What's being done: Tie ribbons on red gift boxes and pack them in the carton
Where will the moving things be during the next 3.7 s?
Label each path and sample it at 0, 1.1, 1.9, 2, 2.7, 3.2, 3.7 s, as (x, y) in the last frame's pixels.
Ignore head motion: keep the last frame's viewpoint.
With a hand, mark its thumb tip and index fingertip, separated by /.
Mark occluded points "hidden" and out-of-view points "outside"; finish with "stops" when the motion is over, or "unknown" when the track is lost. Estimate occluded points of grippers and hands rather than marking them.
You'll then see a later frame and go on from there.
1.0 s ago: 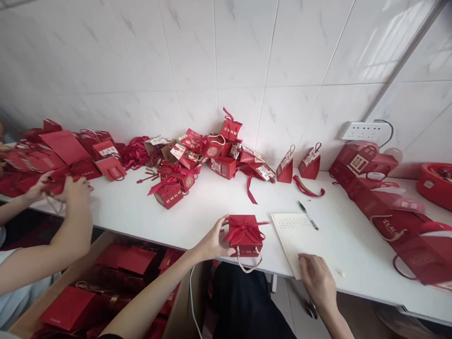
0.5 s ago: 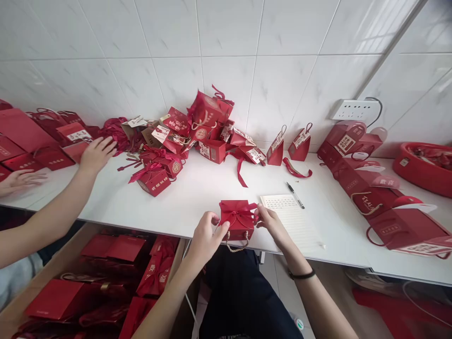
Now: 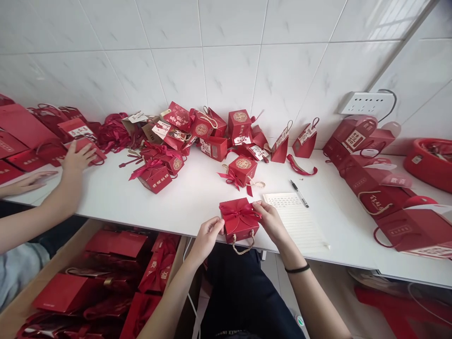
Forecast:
red gift box with ribbon bow and gold rope handle: (239, 219) (202, 202) (200, 198) stops
red gift box with ribbon bow and gold rope handle: (242, 170) (250, 181) (247, 225) stops
left hand: (224, 219)/(219, 233) (205, 214)/(183, 196) (234, 223)/(229, 230) (235, 222)/(231, 231) (226, 226)/(224, 229) (232, 210)/(231, 214) (239, 243)/(223, 201)
right hand: (252, 201)/(251, 209) (259, 177)/(262, 180) (260, 201)/(258, 199) (257, 200)/(255, 204) (263, 204)/(259, 212) (258, 211)/(263, 220) (277, 223)/(273, 229)

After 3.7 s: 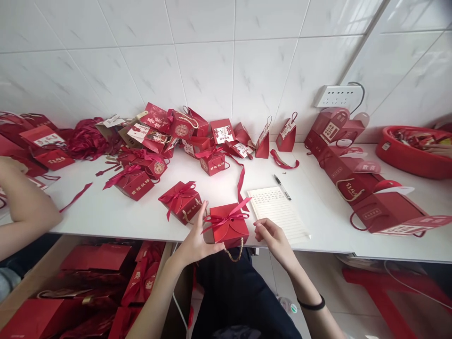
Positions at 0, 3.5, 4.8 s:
black and clear pen: (282, 187) (297, 191) (293, 186)
left hand: (221, 245)/(205, 203) (212, 274)/(211, 260) (302, 248)/(304, 242)
right hand: (258, 220)/(256, 226) (275, 187)/(277, 190) (277, 192)/(285, 197)

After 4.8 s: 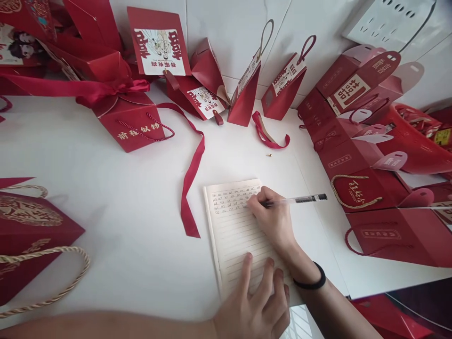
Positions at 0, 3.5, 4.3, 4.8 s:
red tapered gift box with picture card and gold loop: (244, 94) (242, 104) outside hidden
black and clear pen: (291, 201) (292, 216) stops
left hand: (281, 302)/(284, 288) (130, 335)/(157, 318) unknown
right hand: (254, 198)/(267, 208) (239, 38)/(242, 36) (182, 314)/(167, 276) unknown

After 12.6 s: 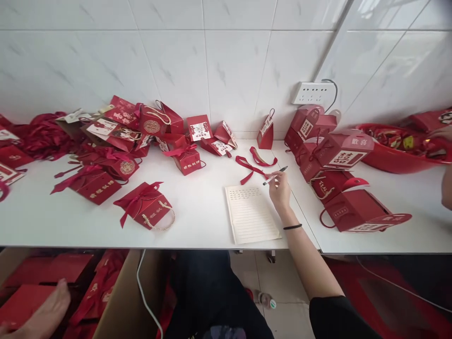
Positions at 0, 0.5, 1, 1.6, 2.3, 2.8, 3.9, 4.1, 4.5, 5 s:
red gift box with ribbon bow and gold rope handle: (146, 206) (146, 206) (146, 206) (146, 206) (146, 206) (146, 206) (146, 206) (146, 206) (145, 209) (157, 192)
black and clear pen: (275, 176) (271, 180) (273, 187) (271, 188) (270, 187) (270, 186) (276, 186) (276, 187) (271, 186) (271, 183)
right hand: (272, 179)/(271, 176) (267, 175)/(271, 180) (258, 184)/(263, 185) (249, 183)/(256, 188) (252, 188)/(259, 194) (253, 188)/(260, 193) (266, 177)/(266, 175) (272, 181)/(266, 175) (263, 182)/(264, 179) (263, 180)/(262, 179)

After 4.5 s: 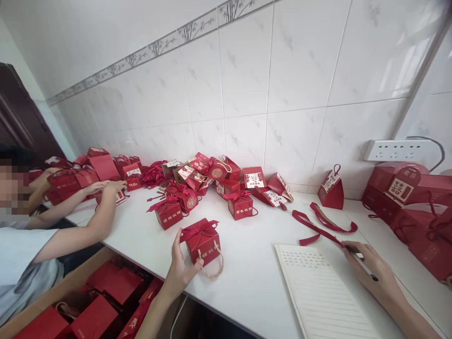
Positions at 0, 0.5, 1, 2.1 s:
red gift box with ribbon bow and gold rope handle: (202, 242) (217, 227) (233, 196) (233, 196)
black and clear pen: (359, 262) (358, 256) (357, 253) (370, 250)
red tapered gift box with white cartoon couple card: (254, 179) (254, 179) (254, 179) (294, 215)
left hand: (200, 255)/(180, 228) (214, 230)/(201, 211) (222, 188)/(213, 179) (279, 172)/(274, 171)
right hand: (344, 251)/(343, 246) (344, 248)/(340, 246) (343, 243)/(340, 242) (352, 217)/(337, 218)

